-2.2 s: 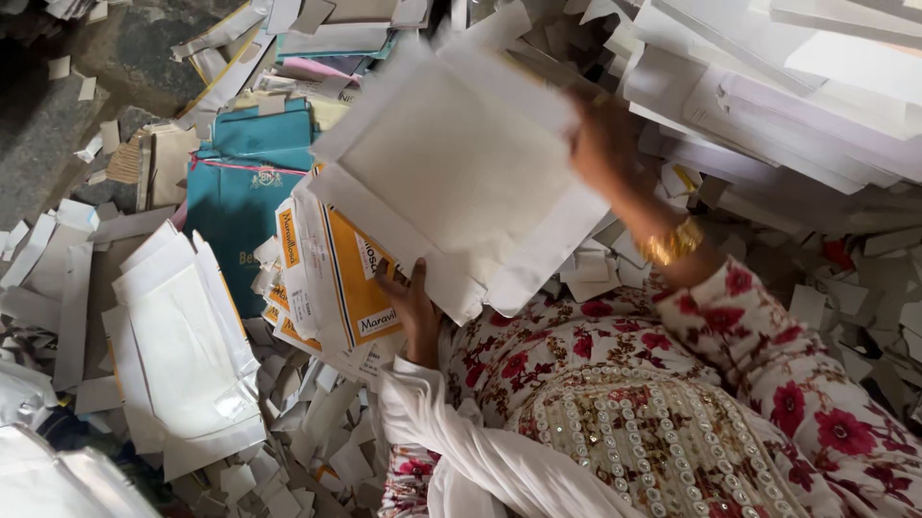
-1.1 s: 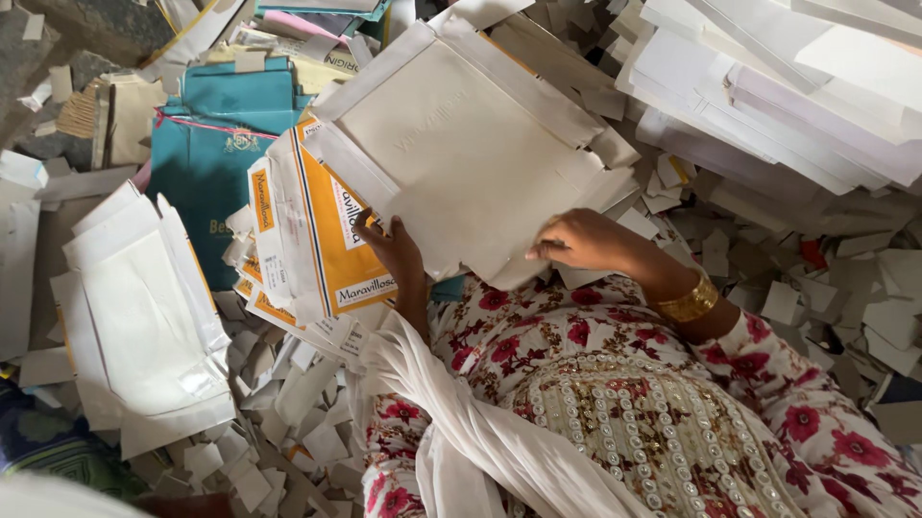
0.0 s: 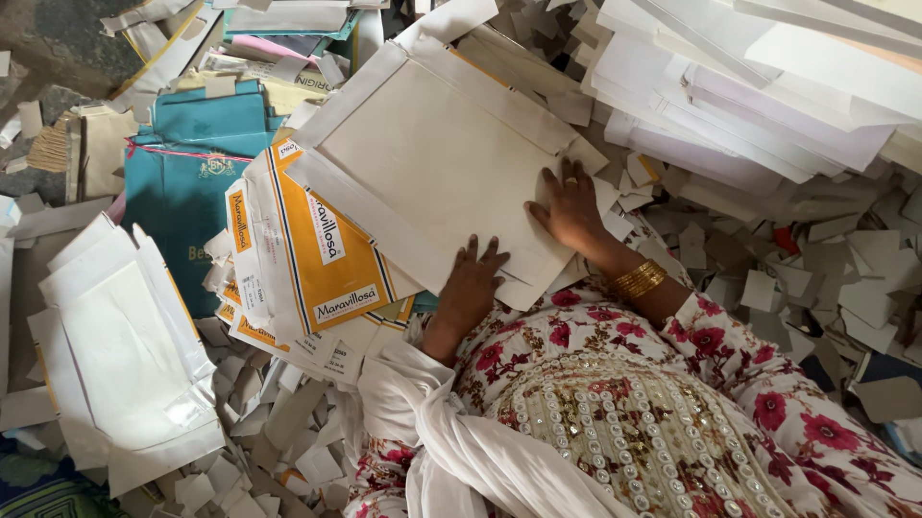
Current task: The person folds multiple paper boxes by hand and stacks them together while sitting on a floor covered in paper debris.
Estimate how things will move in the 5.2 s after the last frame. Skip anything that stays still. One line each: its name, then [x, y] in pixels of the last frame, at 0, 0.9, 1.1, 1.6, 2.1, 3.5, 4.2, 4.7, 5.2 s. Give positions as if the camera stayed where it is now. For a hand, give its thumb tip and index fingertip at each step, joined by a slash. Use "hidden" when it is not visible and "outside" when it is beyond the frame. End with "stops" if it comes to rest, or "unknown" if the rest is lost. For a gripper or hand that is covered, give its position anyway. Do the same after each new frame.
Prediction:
small white torn cardboard tab: hidden [497, 262] [497, 260] [491, 261] [333, 268] [272, 271] stops
left hand: [500, 279]/[505, 253] [494, 283]/[472, 220] [494, 285]/[477, 224] [507, 279]/[481, 238] [364, 273]/[314, 259] [446, 259]/[440, 252] [529, 290]/[516, 245] stops
right hand: [530, 203]/[546, 166] [506, 284]/[489, 243] [508, 285]/[495, 231] [488, 263]/[487, 239] [500, 234]/[494, 246] [481, 265]/[473, 236] [529, 200]/[558, 163] [606, 149]/[598, 140] [600, 148]/[599, 135]

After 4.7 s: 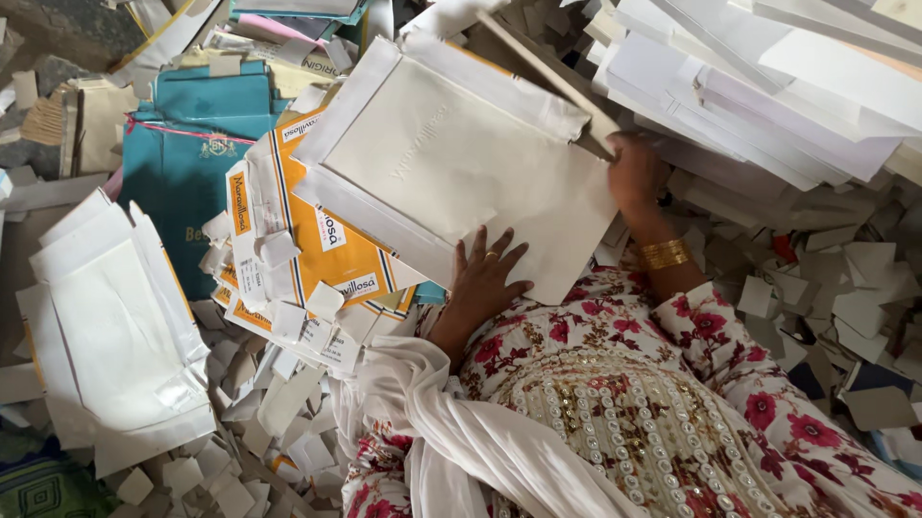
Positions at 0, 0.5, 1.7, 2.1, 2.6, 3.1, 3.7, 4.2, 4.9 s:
flattened white and orange Maravillosa box: [452, 168] [446, 170] [394, 158] [432, 149] [442, 122] [448, 144] [456, 126] stops
left hand: [531, 287]/[523, 246] [526, 287]/[518, 245] [391, 232]/[406, 229] [467, 255]/[455, 224] [466, 254]/[464, 232] [512, 290]/[504, 252] [527, 284]/[513, 248] [529, 283]/[517, 251] [520, 285]/[518, 264]
right hand: [614, 150]/[606, 141] [609, 149]/[609, 135] [610, 179]/[624, 151] [583, 194]/[584, 175] [557, 202]/[553, 195] [542, 225]/[535, 195] [447, 246]/[452, 234] [435, 274]/[434, 235] [439, 269]/[435, 254]

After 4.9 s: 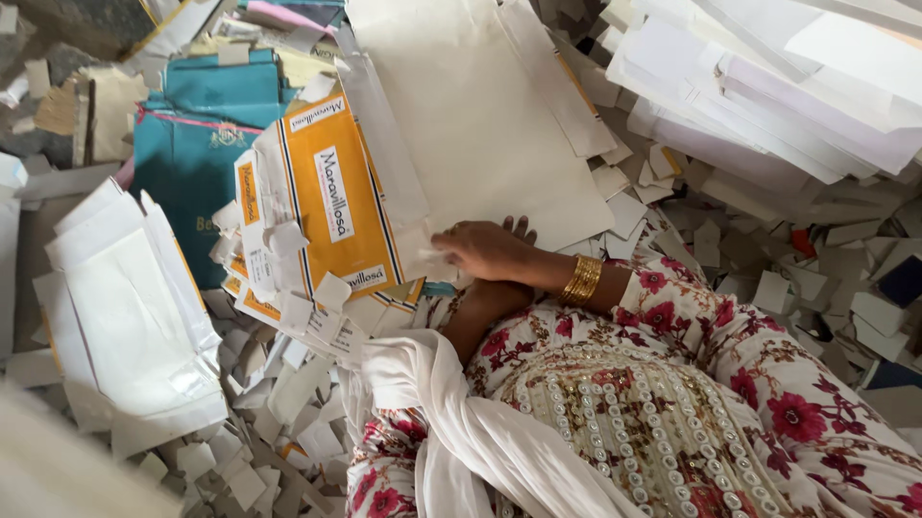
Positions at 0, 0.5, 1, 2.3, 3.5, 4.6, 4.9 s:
flattened white and orange Maravillosa box: [468, 127] [481, 125] [475, 144] [462, 189] [305, 166] [445, 153] [448, 154]
torn white cardboard flap: [424, 252] [382, 296] [364, 314] hidden hidden hidden hidden
left hand: [530, 282]/[528, 260] [530, 276]/[531, 250] [514, 281]/[527, 267] [407, 242]/[383, 210] [219, 291]/[202, 263] [375, 211]/[328, 197] [324, 216]/[323, 207]
right hand: [449, 264]/[445, 248] [429, 269]/[414, 230] [552, 170]/[563, 133] [578, 193]/[557, 168] [518, 324]/[469, 261] [555, 231]/[544, 215] [573, 215]/[558, 203]

